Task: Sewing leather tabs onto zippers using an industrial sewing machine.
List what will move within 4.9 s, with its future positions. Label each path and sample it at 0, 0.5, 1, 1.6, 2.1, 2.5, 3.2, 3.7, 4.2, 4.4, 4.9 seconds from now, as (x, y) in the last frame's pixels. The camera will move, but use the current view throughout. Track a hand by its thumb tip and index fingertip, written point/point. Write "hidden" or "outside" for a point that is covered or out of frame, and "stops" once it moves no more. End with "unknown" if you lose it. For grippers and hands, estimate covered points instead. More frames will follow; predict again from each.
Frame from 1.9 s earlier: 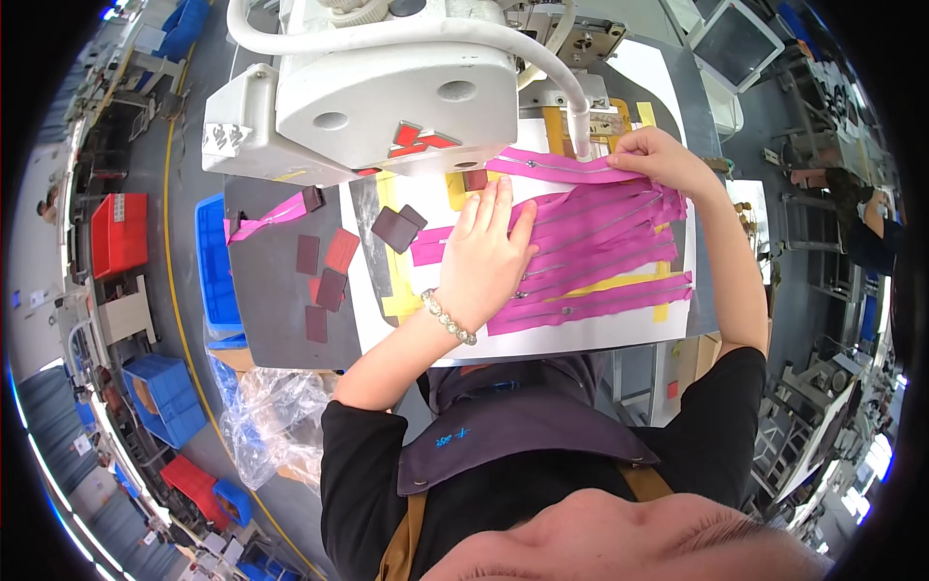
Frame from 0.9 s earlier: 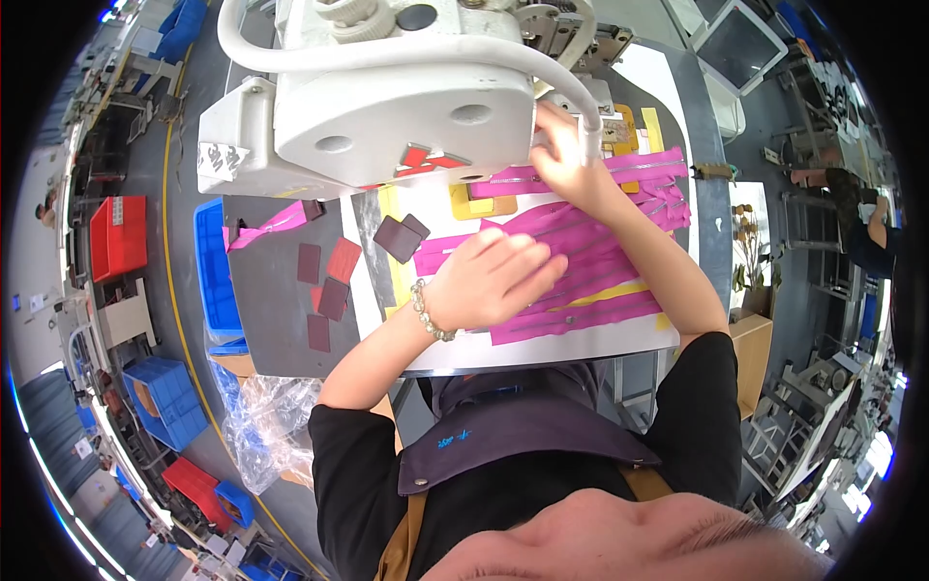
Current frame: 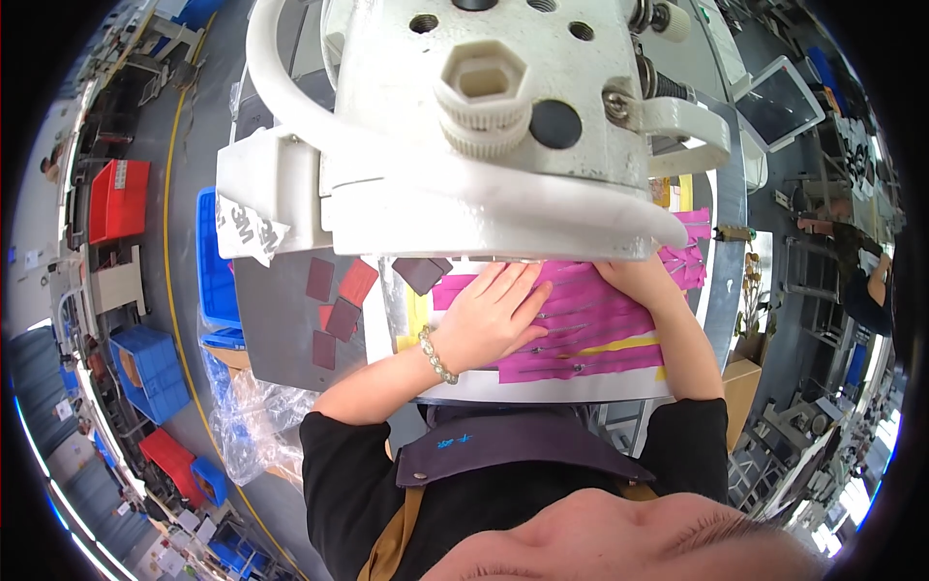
pink zipper: (688, 221) (685, 217) (686, 216) (658, 226) (662, 221) hidden hidden (684, 217) hidden hidden hidden
left hand: (537, 332)/(545, 286) (540, 334)/(548, 289) (524, 329)/(537, 290) (534, 336)/(544, 297) (531, 337)/(540, 299) (534, 331)/(543, 298) (519, 312)/(529, 273) (488, 325)/(496, 281) (501, 324)/(510, 279) (535, 330)/(545, 287) (544, 314)/(542, 282)
right hand: (588, 248)/(562, 226) (582, 254)/(564, 229) (579, 257)/(561, 235) (576, 268)/(559, 242) (578, 260)/(562, 234) (582, 266)/(575, 246) (583, 267)/(577, 249) (576, 258)/(566, 234) (581, 263)/(571, 240) (583, 254)/(565, 230) (557, 262)/(553, 243)

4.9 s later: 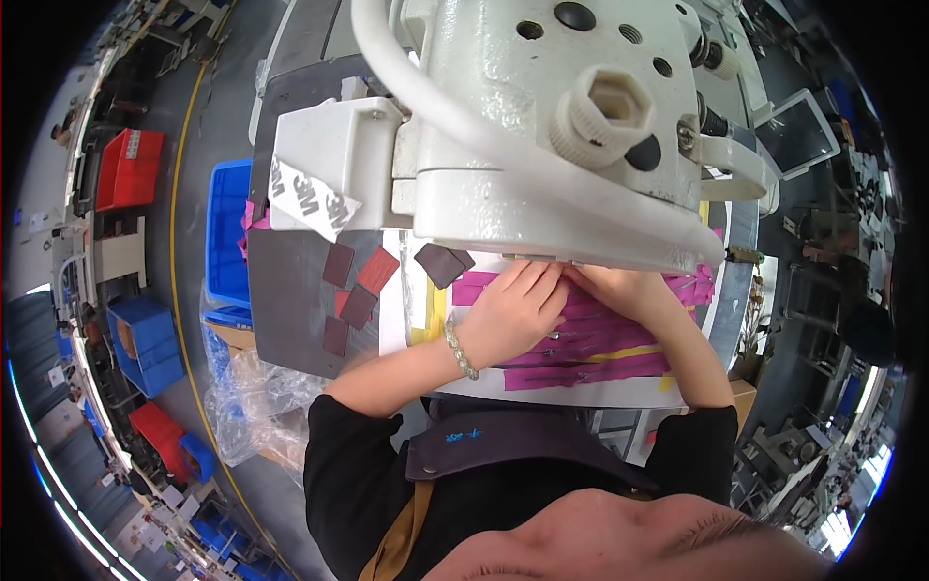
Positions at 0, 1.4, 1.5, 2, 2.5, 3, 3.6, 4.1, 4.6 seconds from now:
left hand: (558, 318)/(558, 286) (489, 254)/(509, 245) (488, 257)/(506, 249) (510, 262)/(494, 251) (501, 265)/(519, 244) (506, 263)/(526, 231) (493, 257)/(513, 231) (492, 250)/(510, 224) (488, 247)/(504, 222)
right hand: (575, 268)/(573, 249) (567, 271)/(560, 251) (568, 271)/(560, 251) (573, 269)/(567, 249) (566, 268)/(563, 250) (549, 261)/(548, 234) (546, 260)/(550, 247) (539, 257)/(543, 250) (536, 257)/(538, 247)

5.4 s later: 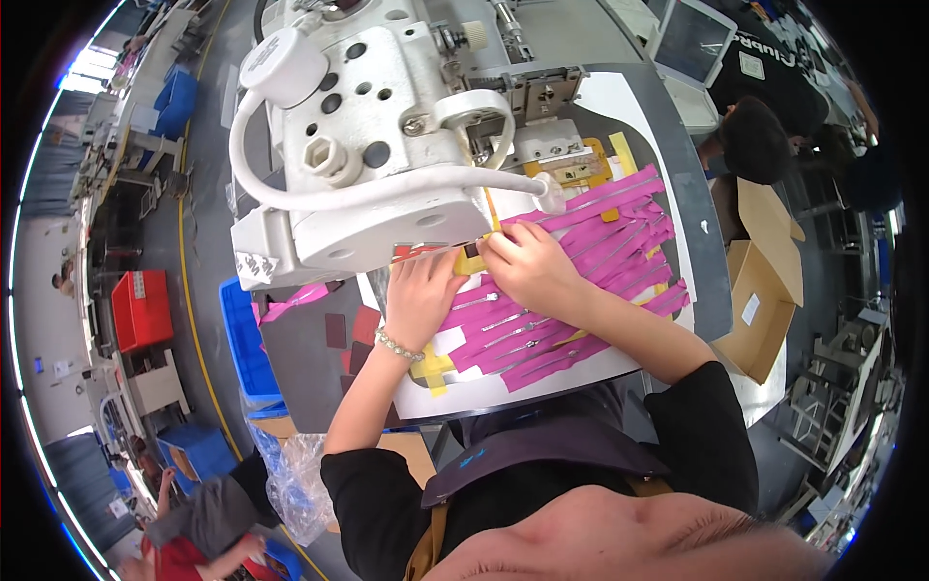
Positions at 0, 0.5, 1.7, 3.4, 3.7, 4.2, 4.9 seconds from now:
left hand: (462, 282)/(459, 248) (468, 277)/(467, 241) (464, 276)/(466, 244) (454, 276)/(451, 244) (455, 262)/(438, 238) (447, 256)/(447, 227) (465, 278)/(432, 242)
right hand: (498, 268)/(492, 252) (502, 264)/(490, 243) (503, 263)/(489, 241) (504, 271)/(503, 258) (507, 263)/(505, 253) (502, 256)/(502, 246) (511, 267)/(509, 261)

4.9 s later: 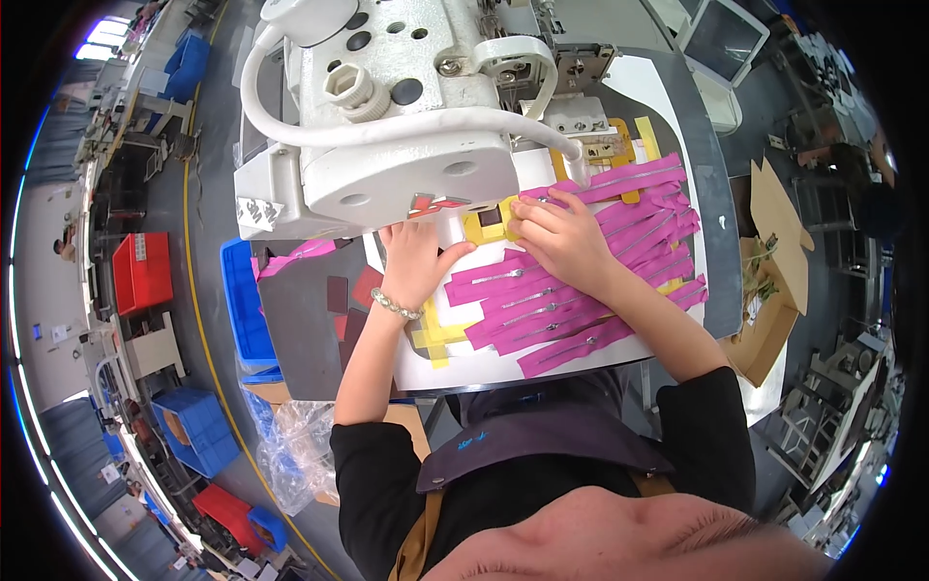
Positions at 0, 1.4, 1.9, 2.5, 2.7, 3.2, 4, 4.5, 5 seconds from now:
pink zipper: (598, 186) (605, 185) (607, 181) (653, 190) (634, 212) (495, 385) (475, 331) (474, 333) (478, 324)
dark brown leather tab: (491, 216) (491, 216) (491, 216) (543, 234) (567, 243) (483, 356) (463, 284) (466, 281) (460, 274)
pink zipper with leather tab: (298, 254) (298, 254) (298, 254) (367, 277) (362, 284) (342, 291) stops
left hand: (475, 246)/(444, 207) (455, 232)/(457, 221) (452, 229)/(457, 226) (464, 238)/(463, 233) (462, 235)/(459, 233) (414, 232)/(418, 242) (415, 277)/(431, 287) (454, 280)/(430, 296) (447, 269)/(431, 290)
right hand: (524, 238)/(522, 232) (513, 204)/(528, 185) (502, 207)/(508, 205) (587, 229)/(603, 228) (570, 253)/(580, 245) (487, 369)/(494, 376) (469, 293)/(462, 310) (464, 297)/(460, 309) (465, 302)/(464, 308)

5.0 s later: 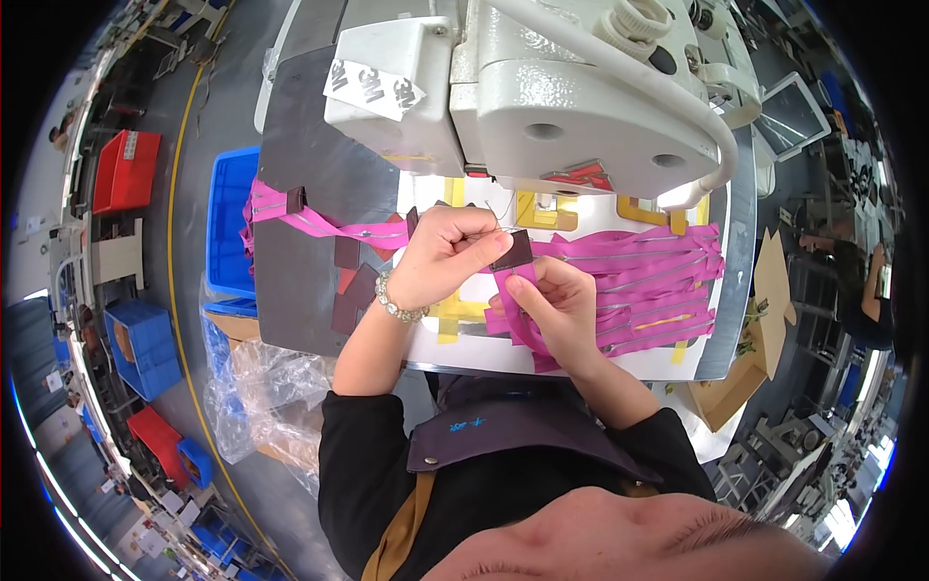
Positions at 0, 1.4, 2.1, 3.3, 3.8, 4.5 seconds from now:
pink zipper: (520, 308) (370, 293) (271, 163) stops
dark brown leather tab: (512, 250) (424, 207) hidden hidden hidden hidden
open cardboard box with plant sprigs: (746, 356) (746, 356) (746, 356) (724, 356) (705, 417) (686, 437)
left hand: (506, 242)/(476, 258) (383, 202)/(434, 224) (235, 167)/(237, 148) (244, 163)/(239, 153) stops
right hand: (511, 282)/(506, 288) (482, 332)/(477, 308) (505, 345)/(505, 332) (685, 389)/(683, 382) (669, 430)/(671, 421) (646, 446)/(643, 439)

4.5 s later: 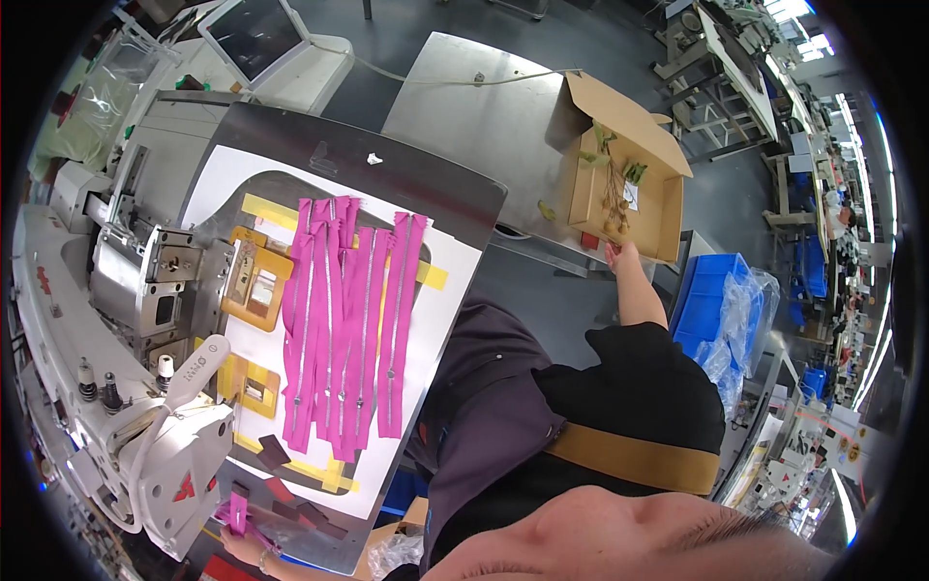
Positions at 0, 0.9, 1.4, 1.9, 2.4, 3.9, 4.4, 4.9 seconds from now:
thin white cable: (457, 83) (457, 83) (457, 83) (314, 28) (342, 49) (316, 102) (347, 107) (535, 40)
left hand: (238, 528)/(231, 528) (243, 531)/(233, 528) (257, 546)/(221, 528) outside (309, 577)/(297, 574) (484, 383)/(494, 369) (476, 391)/(483, 375) (475, 405)/(482, 389)
right hand: (620, 238)/(613, 238) (610, 157)/(630, 152) (445, 64)/(437, 51) (338, 54)/(326, 28) (357, 73)/(361, 72) (432, 241)/(433, 241) (494, 150)/(486, 159) (599, 71)/(569, 78)

